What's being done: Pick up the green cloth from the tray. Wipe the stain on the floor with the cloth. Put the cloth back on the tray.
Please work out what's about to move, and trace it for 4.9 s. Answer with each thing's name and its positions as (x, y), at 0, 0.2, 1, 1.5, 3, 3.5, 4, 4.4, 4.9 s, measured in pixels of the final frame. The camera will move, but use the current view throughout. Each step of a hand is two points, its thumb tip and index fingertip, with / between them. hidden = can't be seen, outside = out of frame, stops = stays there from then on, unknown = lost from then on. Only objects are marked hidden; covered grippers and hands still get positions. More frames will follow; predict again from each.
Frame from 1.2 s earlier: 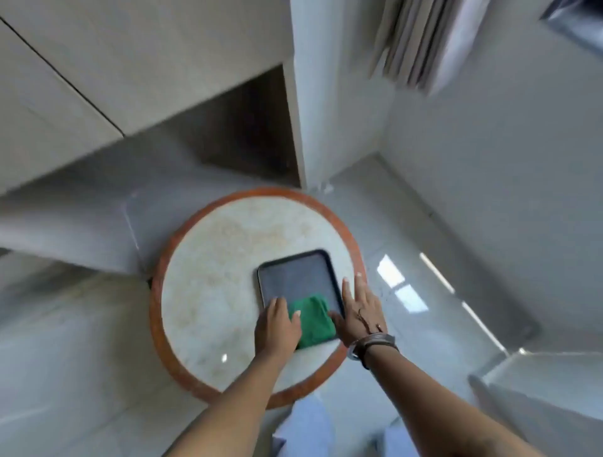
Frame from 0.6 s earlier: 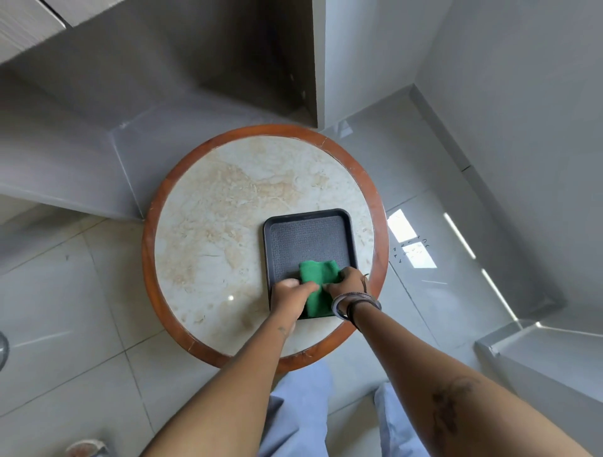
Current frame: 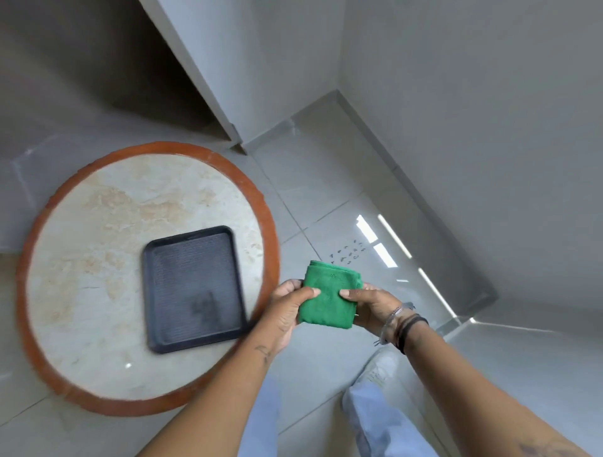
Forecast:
green cloth: (330, 295) (371, 275) (341, 266) (370, 243) (336, 259) (346, 255) (343, 271) (345, 289) (262, 295)
left hand: (321, 294)/(315, 289) (338, 283)/(322, 277) (320, 293)/(305, 257) (319, 293)/(304, 257) (320, 292)/(305, 257) (320, 290)/(305, 256) (324, 280)/(315, 273) (332, 274)/(335, 285) (249, 290)/(237, 306)
right hand: (339, 293)/(330, 285) (371, 279)/(378, 273) (329, 291)/(335, 268) (348, 263)/(362, 245) (330, 284)/(329, 264) (337, 281)/(339, 261) (340, 281)/(341, 277) (357, 281)/(345, 276) (259, 301)/(266, 275)

